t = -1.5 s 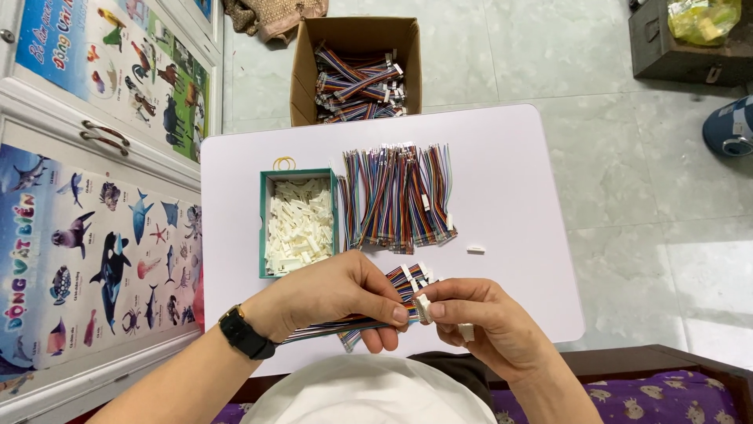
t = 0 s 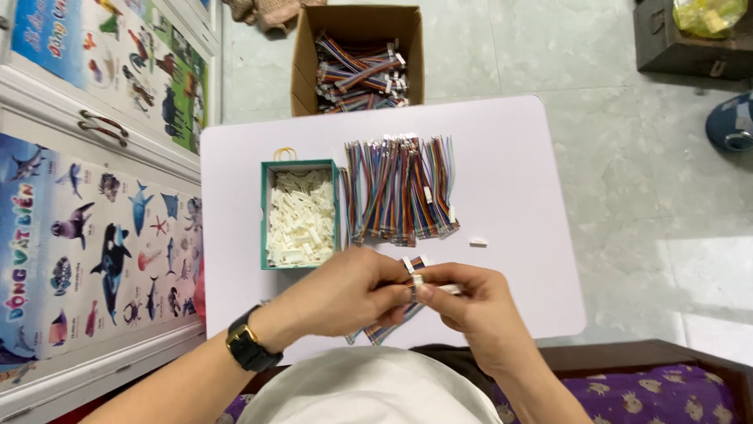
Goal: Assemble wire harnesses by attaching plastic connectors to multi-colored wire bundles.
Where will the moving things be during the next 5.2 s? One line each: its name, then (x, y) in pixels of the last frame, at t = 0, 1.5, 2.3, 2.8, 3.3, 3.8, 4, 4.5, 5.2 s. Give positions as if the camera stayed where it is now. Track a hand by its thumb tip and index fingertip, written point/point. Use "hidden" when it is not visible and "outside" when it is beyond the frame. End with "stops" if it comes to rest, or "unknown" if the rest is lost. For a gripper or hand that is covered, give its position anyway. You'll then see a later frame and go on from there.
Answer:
multi-colored wire bundle: (353, 299) (362, 284) hidden hidden hidden (360, 283) hidden hidden hidden
multi-colored wire bundle: hidden hidden (384, 202) (380, 205) (382, 211) (387, 269) (397, 316) (393, 320) (385, 316)
left hand: (406, 294)/(399, 317) (375, 234)/(367, 239) (404, 258)/(414, 260) (406, 260)/(410, 270) (396, 234)/(413, 234) (394, 215)/(409, 206) (431, 280)/(429, 291) (423, 279)/(423, 289) (421, 273)/(436, 284)
right hand: (423, 298)/(416, 281) (401, 248)/(391, 260) (399, 274)/(391, 280) (407, 270)/(397, 279) (404, 284)/(393, 293) (416, 330)/(401, 303) (451, 243)/(421, 248) (441, 246)/(425, 256) (439, 250)/(425, 248)

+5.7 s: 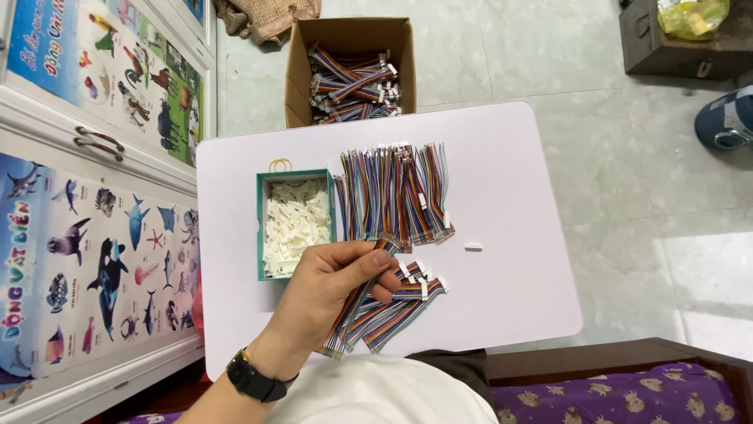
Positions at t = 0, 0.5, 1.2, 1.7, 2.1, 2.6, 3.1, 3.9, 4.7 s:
multi-colored wire bundle: (355, 297) (352, 294) (368, 331) (340, 343) (339, 342) (339, 338) (339, 336) (348, 318) (345, 309)
white plastic connector: hidden (451, 303) (431, 318) (419, 328) (418, 327) (417, 321) (418, 317) (416, 301) (415, 303)
left hand: (380, 258)/(395, 258) (370, 265)/(385, 262) (404, 327)/(415, 330) (395, 336)/(397, 349) (394, 337)/(398, 349) (396, 334)/(397, 346) (401, 338)/(396, 345) (410, 314)/(411, 327) (398, 314)/(390, 324)
right hand: (459, 321)/(441, 342) (466, 318)/(429, 272) (428, 333)/(409, 298) (430, 339)/(410, 321) (430, 332)/(414, 320) (430, 322)/(415, 313) (428, 322)/(419, 316) (420, 313)/(413, 305) (422, 310)/(415, 300)

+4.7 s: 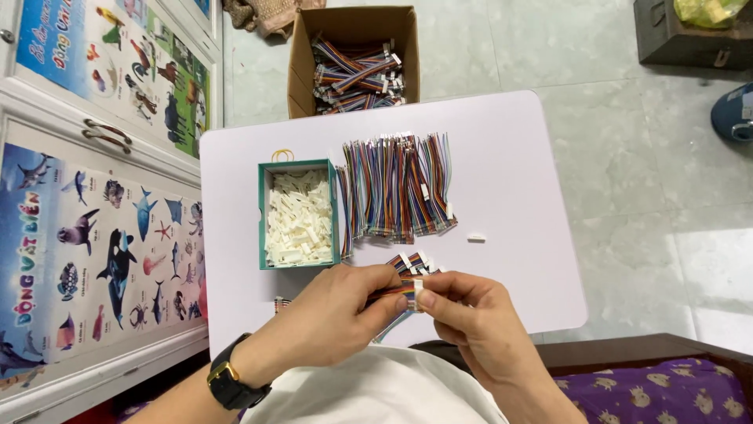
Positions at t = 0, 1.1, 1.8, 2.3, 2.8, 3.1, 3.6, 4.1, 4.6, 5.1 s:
multi-colored wire bundle: (347, 299) (350, 279) (348, 292) (367, 285) hidden hidden hidden hidden hidden hidden
multi-colored wire bundle: hidden hidden hidden hidden (407, 203) (379, 215) (378, 255) (376, 321) (371, 315) (376, 323)
white plastic connector: (418, 293) (427, 277) (416, 285) (423, 279) hidden hidden hidden hidden hidden hidden
left hand: (400, 303)/(393, 314) (401, 297)/(385, 301) (409, 307)/(395, 310) (382, 230)/(382, 225) (390, 273)/(405, 263) (397, 265)/(388, 284) (358, 201)/(377, 194) (412, 283)/(420, 286) (406, 279)/(414, 277) (410, 283)/(416, 290)
right hand: (425, 301)/(418, 290) (436, 280)/(421, 269) (422, 291)/(416, 286) (427, 263)/(428, 262) (396, 276)/(381, 273) (394, 286)/(387, 294) (392, 324)/(385, 331) (430, 240)/(412, 261) (436, 237)/(406, 259) (419, 249)/(402, 257)

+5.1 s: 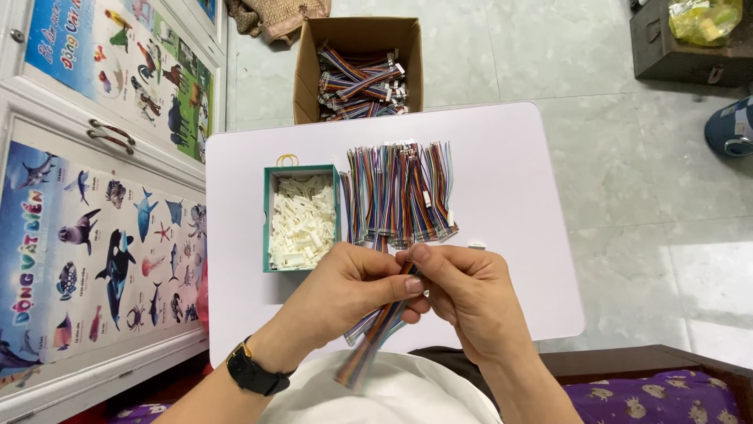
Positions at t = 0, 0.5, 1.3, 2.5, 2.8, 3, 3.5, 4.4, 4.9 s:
multi-colored wire bundle: (381, 324) (351, 307) (344, 333) (343, 324) (345, 320) (345, 321) (352, 306) (349, 304) (372, 294)
white plastic connector: hidden (425, 289) (421, 310) (420, 305) (422, 305) (419, 304) (419, 292) (411, 286) (417, 282)
left hand: (415, 286)/(421, 293) (386, 274)/(401, 268) (402, 326)/(404, 334) (400, 318)/(397, 328) (402, 317)/(401, 325) (405, 319)/(397, 331) (402, 304)/(400, 324) (392, 295)/(395, 316) (371, 239)/(371, 229)
right hand: (424, 253)/(407, 261) (432, 291)/(430, 246) (430, 304)/(416, 300) (428, 309)/(424, 302) (431, 307)/(424, 298) (424, 310)/(418, 305) (427, 300)/(419, 291) (416, 296)/(411, 287) (415, 281)/(419, 282)

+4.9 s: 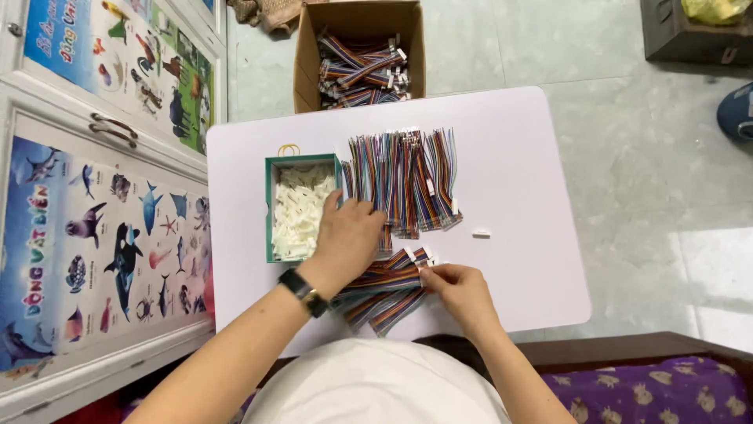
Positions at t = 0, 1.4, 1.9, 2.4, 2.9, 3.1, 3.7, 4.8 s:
multi-colored wire bundle: hidden (401, 206) (390, 286) (391, 304) (387, 309) (381, 309) (366, 300) (344, 325)
white plastic connector: hidden hidden hidden hidden hidden hidden (448, 277) (416, 300)
left hand: (375, 232)/(375, 222) (412, 259)/(416, 269) (411, 247)/(425, 243) (423, 273)/(435, 271) (415, 277)/(403, 289) (413, 274)/(412, 283) (403, 260)/(415, 263) (398, 313)/(398, 322)
right hand: (419, 273)/(423, 274) (409, 279)/(403, 298) (447, 257)/(428, 255) (439, 234)/(433, 260) (428, 237)/(412, 251) (439, 231)/(424, 274) (442, 256)/(420, 233) (427, 310)/(416, 291)

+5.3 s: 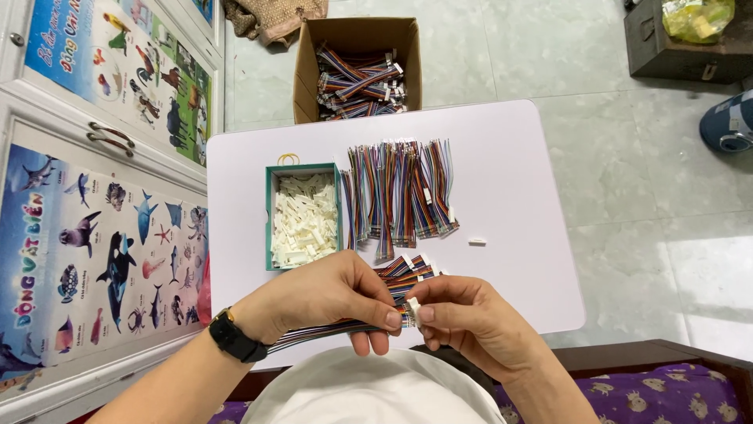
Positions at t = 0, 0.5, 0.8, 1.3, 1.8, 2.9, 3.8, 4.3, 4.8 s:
multi-colored wire bundle: (337, 330) (336, 325) (337, 324) (340, 323) (344, 316) (348, 300) (371, 292) stops
multi-colored wire bundle: hidden hidden hidden hidden hidden hidden hidden (266, 172) (252, 182)
white plastic connector: (415, 311) (413, 308) (413, 304) (412, 295) (410, 298) (410, 284) (422, 280) stops
left hand: (394, 324)/(395, 335) (395, 319)/(392, 330) (396, 317)/(396, 329) (400, 310)/(396, 322) (399, 307)/(393, 321) (395, 300)/(386, 317) (383, 231)/(375, 244) (245, 212)/(258, 211) (237, 222)/(250, 215)
right hand: (424, 312)/(411, 298) (423, 309)/(409, 293) (424, 309)/(414, 301) (418, 304)/(412, 293) (417, 306)/(411, 300) (415, 294)/(410, 283) (453, 275)/(441, 279) (283, 236)/(296, 218) (281, 197)/(288, 206)

